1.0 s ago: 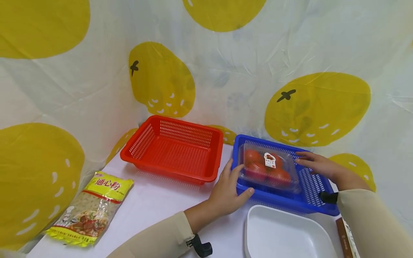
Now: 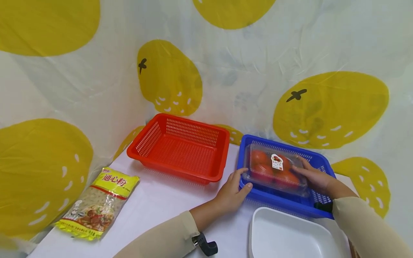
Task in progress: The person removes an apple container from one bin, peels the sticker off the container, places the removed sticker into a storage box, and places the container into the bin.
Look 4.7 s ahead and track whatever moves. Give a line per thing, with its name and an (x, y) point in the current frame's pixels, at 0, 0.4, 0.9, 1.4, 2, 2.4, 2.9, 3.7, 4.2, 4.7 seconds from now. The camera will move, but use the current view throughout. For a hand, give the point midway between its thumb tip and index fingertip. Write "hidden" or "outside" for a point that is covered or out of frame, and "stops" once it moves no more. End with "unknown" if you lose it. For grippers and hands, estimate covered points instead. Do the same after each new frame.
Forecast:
clear plastic container of red fruit: (276, 168) (276, 168) (277, 168) (285, 164) (303, 169) (292, 191) (248, 204) (168, 219) (164, 220) (162, 222)
white sticker with red fruit picture: (277, 162) (277, 163) (277, 162) (287, 157) (305, 160) (292, 183) (248, 193) (170, 212) (166, 213) (166, 214)
left hand: (255, 177) (255, 177) (255, 177) (254, 175) (262, 164) (251, 162) (223, 164) (152, 173) (150, 186) (156, 194)
right hand: (299, 162) (300, 160) (303, 158) (316, 155) (339, 157) (331, 180) (287, 188) (205, 207) (200, 208) (183, 209)

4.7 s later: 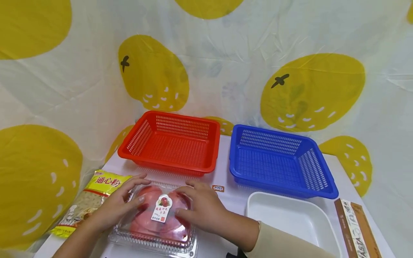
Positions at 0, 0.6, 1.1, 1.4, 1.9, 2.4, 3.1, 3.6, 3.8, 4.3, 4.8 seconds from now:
white sticker with red fruit picture: (162, 209) (161, 209) (161, 211) (162, 211) (182, 200) (239, 202) (273, 233) (265, 232) stops
left hand: (151, 191) (151, 193) (151, 193) (152, 193) (151, 194) (152, 194) (152, 194) (153, 194) (152, 194) (153, 193) (134, 160)
right hand: (178, 202) (165, 202) (164, 202) (166, 201) (185, 186) (239, 190) (278, 221) (272, 224) (271, 226) (270, 220) (240, 204)

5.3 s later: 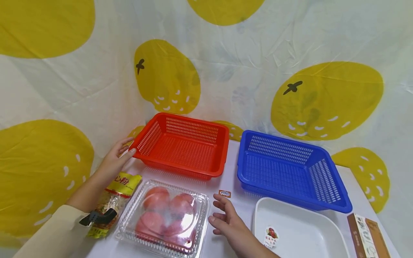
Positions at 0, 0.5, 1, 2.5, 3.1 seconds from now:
clear plastic container of red fruit: (165, 217) (166, 218) (164, 218) (191, 182) (193, 141)
left hand: (137, 144) (141, 146) (145, 147) stops
right hand: (216, 206) (204, 207) (198, 205) (227, 164) (227, 128)

